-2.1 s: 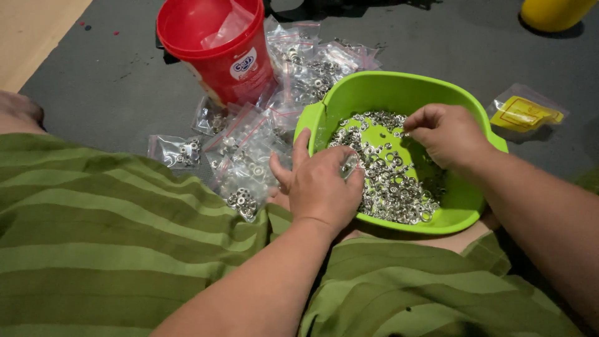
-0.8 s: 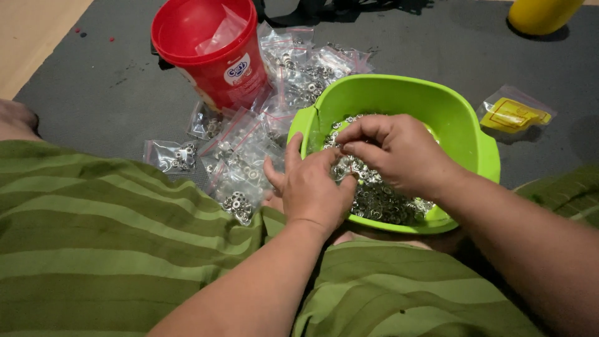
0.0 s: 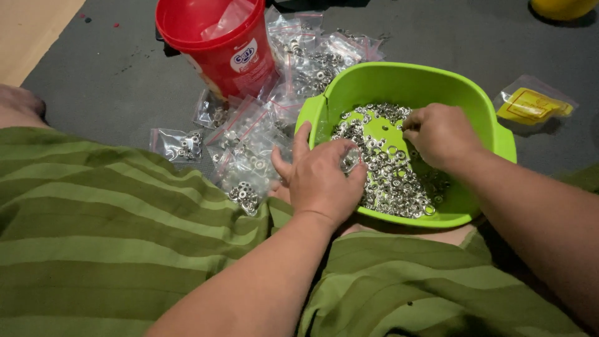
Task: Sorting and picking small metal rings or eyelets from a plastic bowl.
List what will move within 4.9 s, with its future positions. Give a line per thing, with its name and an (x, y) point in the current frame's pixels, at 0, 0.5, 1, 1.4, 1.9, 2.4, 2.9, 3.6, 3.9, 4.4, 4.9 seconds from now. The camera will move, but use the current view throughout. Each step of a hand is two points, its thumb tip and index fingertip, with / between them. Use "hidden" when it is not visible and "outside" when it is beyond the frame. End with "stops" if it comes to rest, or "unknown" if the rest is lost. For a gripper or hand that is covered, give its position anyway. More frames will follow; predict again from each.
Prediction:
small silver eyelet: hidden hidden hidden hidden hidden hidden hidden (389, 134) (356, 150) hidden hidden
right hand: (409, 135)/(405, 129) (410, 123)/(415, 137) (405, 126)/(411, 120) (362, 146)/(364, 136) (387, 131)/(385, 119) (358, 148)/(359, 135) (398, 127)/(373, 118) (393, 134)/(389, 121) (359, 157)/(353, 136) (383, 124)/(369, 122) (369, 137)/(372, 125)

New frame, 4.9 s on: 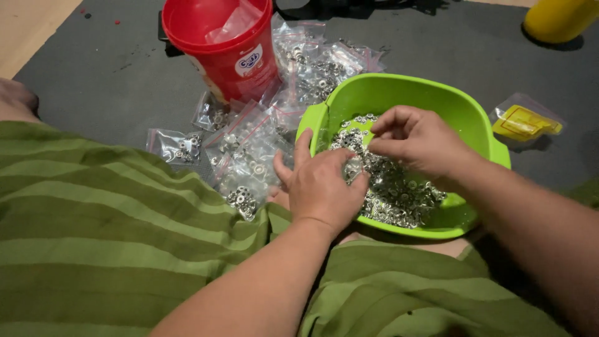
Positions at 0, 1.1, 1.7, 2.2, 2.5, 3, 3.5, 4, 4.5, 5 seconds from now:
small silver eyelet: hidden hidden hidden hidden (385, 140) (359, 158) hidden hidden hidden hidden
small silver eyelet: hidden hidden hidden hidden hidden hidden hidden (392, 131) (356, 159) hidden
right hand: (369, 147)/(372, 135) (390, 156)/(388, 151) (371, 135)/(362, 124) (384, 151)/(378, 143) (386, 145)/(387, 141) (364, 163)/(360, 156) (348, 152)/(341, 149) (394, 138)/(391, 138) (363, 163)/(354, 159) (401, 134)/(393, 129)

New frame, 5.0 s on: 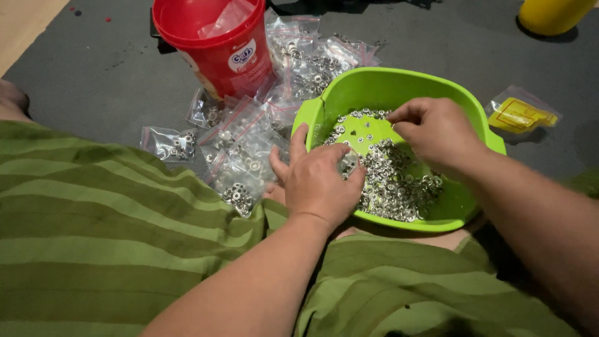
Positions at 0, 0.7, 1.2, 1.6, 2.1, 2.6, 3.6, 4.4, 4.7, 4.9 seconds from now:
right hand: (398, 127)/(390, 123) (365, 122)/(369, 115) (369, 123)/(360, 114) (371, 145)/(362, 149) (351, 146)/(347, 141) (375, 157)/(379, 158) (374, 148)/(371, 144) (369, 210)/(360, 198) (409, 169)/(400, 165) (404, 166)/(396, 163)

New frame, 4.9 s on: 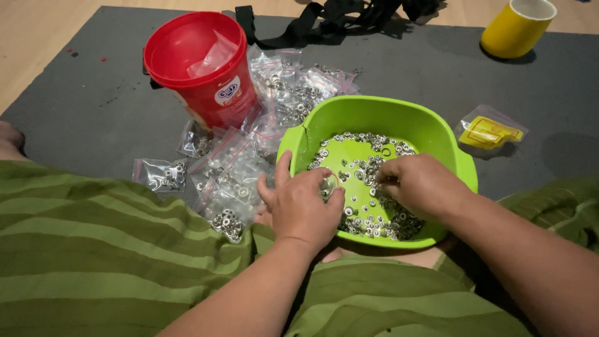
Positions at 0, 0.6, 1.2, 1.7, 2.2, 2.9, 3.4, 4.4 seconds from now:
left hand: (336, 192)/(330, 179) (333, 193)/(331, 182) (330, 194)/(332, 185) (327, 194)/(332, 187) (327, 192)/(334, 187) (331, 192)/(334, 187) (333, 191)/(332, 189) (341, 193)/(333, 197)
right hand: (384, 186)/(377, 183) (380, 189)/(380, 187) (385, 187)/(382, 184) (339, 189)/(329, 180) (333, 179)/(333, 168) (368, 228)/(368, 202) (398, 159)/(386, 150) (374, 189)/(366, 181)

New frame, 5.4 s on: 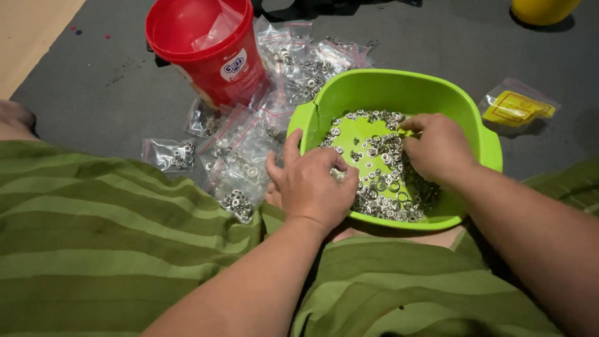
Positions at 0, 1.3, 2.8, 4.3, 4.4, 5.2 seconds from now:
left hand: (345, 176)/(345, 184) (347, 172)/(346, 177) (348, 171)/(344, 179) (340, 173)/(338, 172) (340, 178)/(337, 172) (343, 172)/(341, 180)
right hand: (407, 142)/(401, 131) (375, 168)/(364, 163) (367, 207)/(350, 196) (344, 161)/(342, 162) (343, 166)/(339, 168) (394, 152)/(386, 132)

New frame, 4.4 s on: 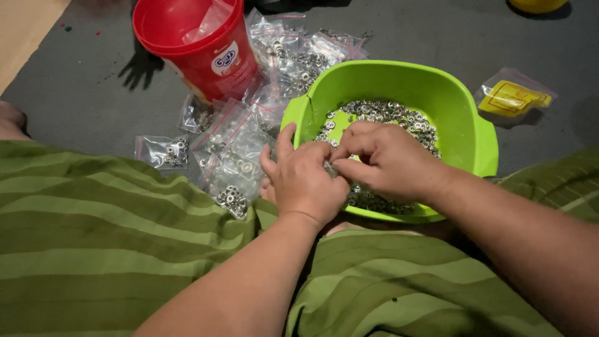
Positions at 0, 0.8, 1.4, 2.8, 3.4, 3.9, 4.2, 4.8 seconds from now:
small clear zip bag: (330, 168) (333, 168) (333, 168) (342, 166) (382, 156) (381, 178) (383, 182) (386, 192)
left hand: (336, 173)/(333, 167) (338, 167)/(337, 175) (341, 165)/(340, 172) (346, 171)/(350, 165) (376, 147)/(378, 145) (378, 162)/(377, 170) (382, 166)/(375, 180) (381, 171)/(377, 188)
right hand: (338, 161)/(334, 163) (390, 146)/(381, 126) (376, 154)/(371, 142) (358, 155)/(364, 162) (394, 150)/(388, 116) (394, 164)/(388, 155) (395, 171)/(390, 172) (389, 181)/(397, 188)

